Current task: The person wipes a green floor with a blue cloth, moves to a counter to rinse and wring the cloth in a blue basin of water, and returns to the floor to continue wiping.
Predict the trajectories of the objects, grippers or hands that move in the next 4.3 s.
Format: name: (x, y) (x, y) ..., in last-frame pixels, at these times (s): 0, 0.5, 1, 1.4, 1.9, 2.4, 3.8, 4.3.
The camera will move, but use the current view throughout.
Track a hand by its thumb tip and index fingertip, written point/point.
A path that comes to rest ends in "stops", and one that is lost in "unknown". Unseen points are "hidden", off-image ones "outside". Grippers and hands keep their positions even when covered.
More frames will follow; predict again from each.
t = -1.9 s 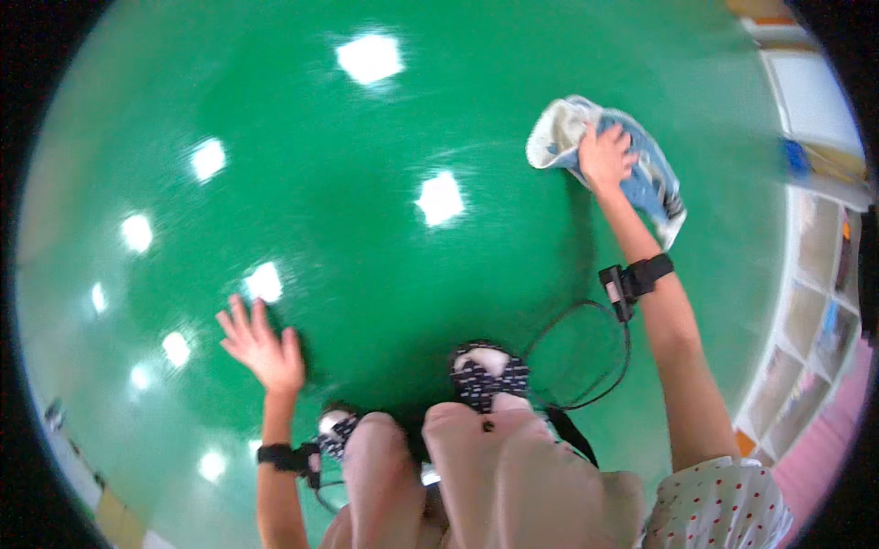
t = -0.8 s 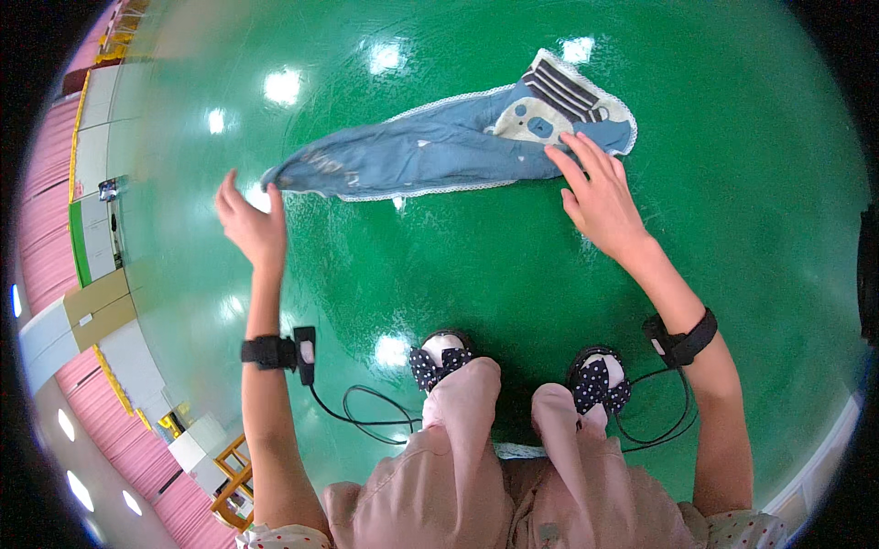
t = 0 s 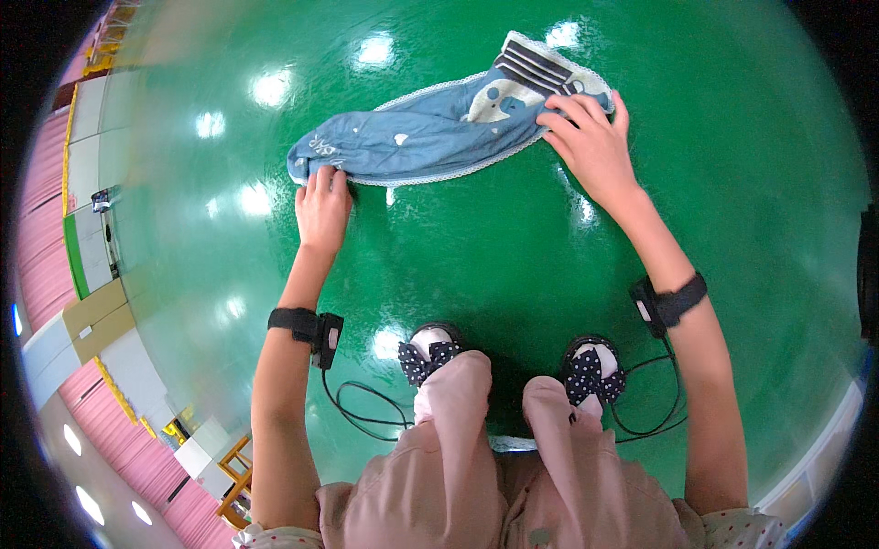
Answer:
blue bear-print cloth: (450, 130) (464, 208) (462, 197) (435, 49) outside outside (446, 24) (457, 16)
left hand: (342, 189)/(340, 176) (340, 323)/(335, 320) (398, 239)/(361, 205) (354, 54)/(350, 33) unknown
right hand: (547, 133)/(541, 116) (554, 283)/(555, 267) (484, 186)/(461, 161) (472, 14)/outside outside outside (506, 13)/outside (503, 12)/outside

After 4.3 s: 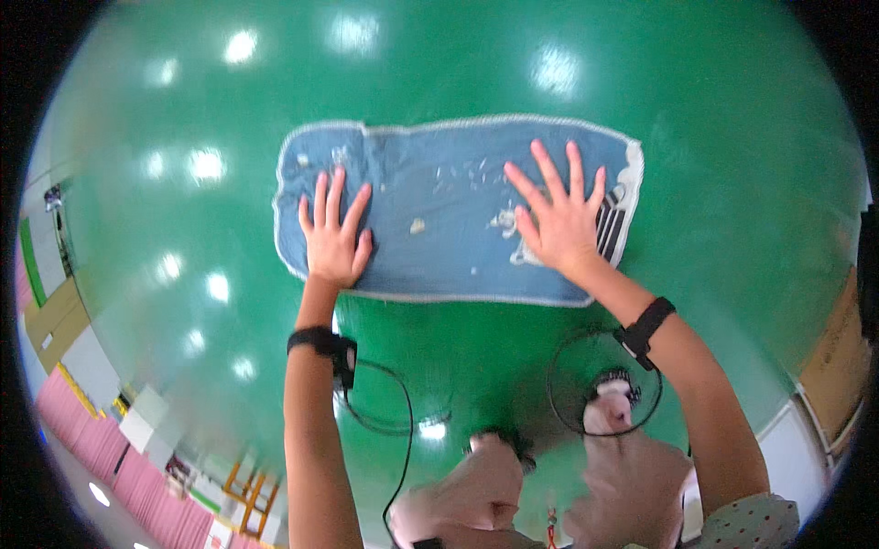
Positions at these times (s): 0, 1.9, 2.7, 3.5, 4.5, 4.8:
blue bear-print cloth: (456, 211) (473, 223) (667, 201) (549, 329) (690, 156) (715, 270)
right hand: (516, 220)/(502, 178) (515, 242)/(484, 232) (724, 309)/(731, 281) (549, 374)/(515, 378) (708, 246)/(713, 229) (699, 295)/(706, 290)

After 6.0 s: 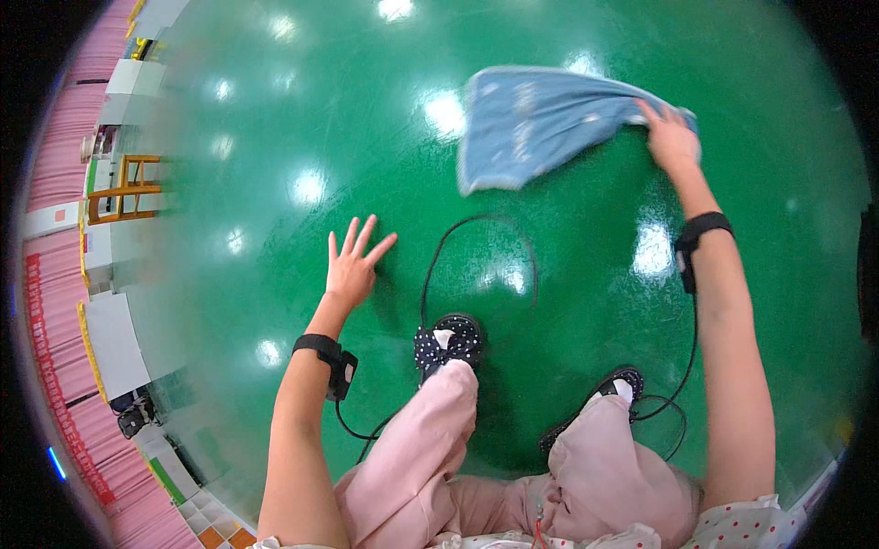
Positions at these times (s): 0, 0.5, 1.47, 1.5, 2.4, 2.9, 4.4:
blue bear-print cloth: (560, 121) (747, 241) (399, 176) (383, 185) (396, 155) (671, 122) (404, 116)
left hand: (368, 266)/(389, 226) (344, 166)/(375, 134) (360, 269)/(338, 236) (354, 267)/(329, 237) (361, 253)/(355, 236) (362, 306)/(366, 266) (354, 319)/(347, 292)
right hand: (674, 139)/(658, 112) (740, 331)/(749, 319) (398, 248)/(375, 237) (384, 254)/(361, 241) (376, 151)/(357, 144) (663, 105)/(676, 101) (380, 100)/(379, 82)

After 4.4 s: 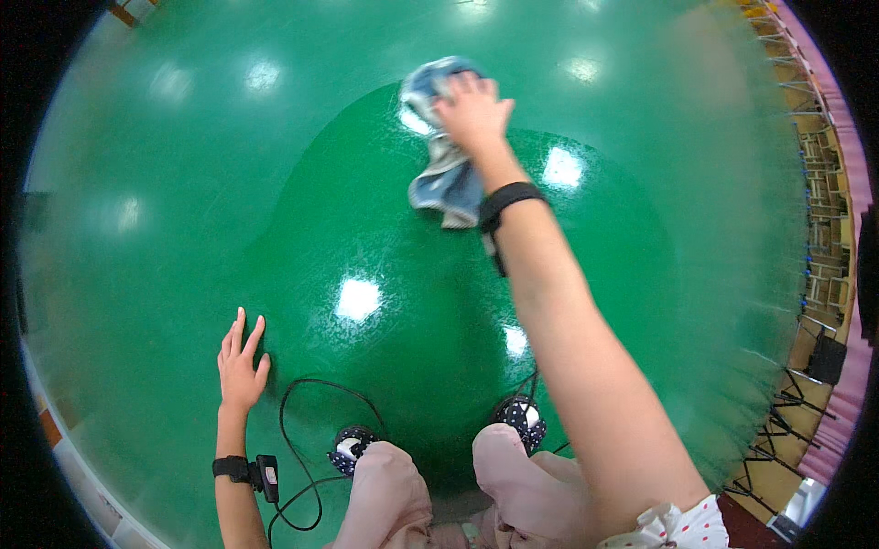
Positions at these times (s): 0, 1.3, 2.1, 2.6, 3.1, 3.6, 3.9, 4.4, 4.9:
blue bear-print cloth: (448, 144) (471, 130) (276, 227) (463, 78) (684, 218) (614, 420) (657, 263) (421, 278) (425, 270)
left hand: (258, 359)/(259, 321) (256, 342)/(255, 318) (264, 348)/(256, 312) (409, 279)/(401, 232) (418, 280)/(412, 232) (420, 273)/(416, 226) (405, 267)/(404, 231) (397, 385)/(408, 360) (407, 338)/(411, 325)
right hand: (439, 104)/(453, 81) (403, 194)/(410, 175) (296, 243)/(277, 225) (467, 90)/(473, 62) (673, 253)/(678, 246) (650, 379)/(652, 376) (603, 217)/(608, 203) (480, 277)/(461, 261) (492, 280)/(485, 268)

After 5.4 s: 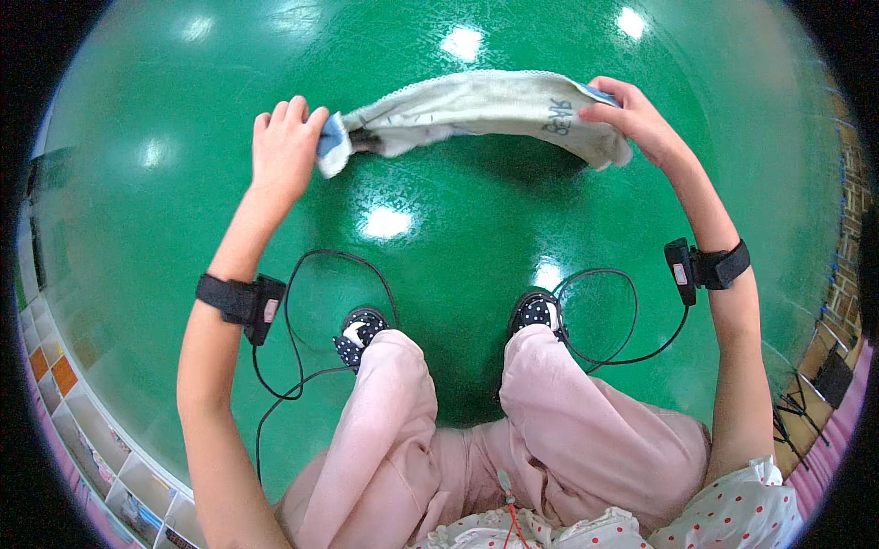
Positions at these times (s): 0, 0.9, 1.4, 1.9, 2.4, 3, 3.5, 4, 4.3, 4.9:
blue bear-print cloth: (474, 104) (417, 78) (321, 167) (323, 156) (268, 126) (273, 139) (270, 134) (268, 128) (270, 130) (173, 345)
left hand: (301, 136)/(320, 116) (201, 106)/(208, 91) (249, 232)/(241, 211) (262, 190)/(235, 167) (228, 170)/(216, 149) (232, 165)/(221, 145) (236, 172)/(227, 150) (241, 171)/(231, 150) (248, 181)/(239, 166) (146, 397)/(140, 380)
right hand: (590, 103)/(594, 105) (650, 31)/(634, 25) (422, 197)/(410, 173) (341, 149)/(319, 132) (314, 104)/(292, 93) (325, 100)/(303, 90) (314, 87)/(302, 75) (323, 88)/(302, 83) (333, 91)/(321, 87) (270, 328)/(260, 313)

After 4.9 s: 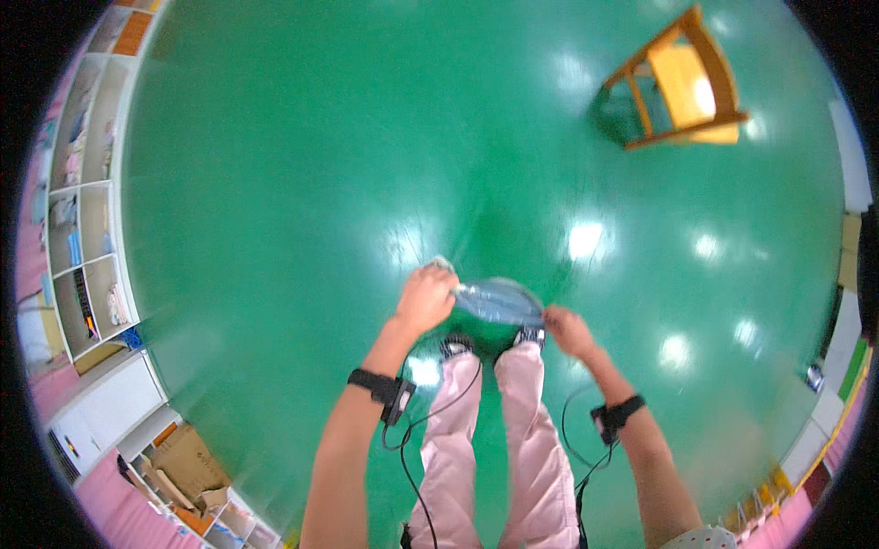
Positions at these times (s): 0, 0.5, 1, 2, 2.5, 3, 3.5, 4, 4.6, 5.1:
blue bear-print cloth: (494, 299) (311, 448) (182, 428) (70, 281) (65, 295) (57, 279) (38, 278) (56, 272) stops
left hand: (453, 303)/(457, 292) (274, 503)/(258, 490) (171, 462)/(162, 448) (64, 313)/(61, 306) (69, 319)/(67, 316) (57, 293)/(55, 289) (40, 293)/(38, 293) (57, 277)/(57, 278) stops
right hand: (548, 338)/(545, 329) (498, 456)/(482, 450) (207, 376)/(200, 361) (78, 235)/(79, 233) (64, 270)/(64, 271) (58, 262)/(59, 264) unknown

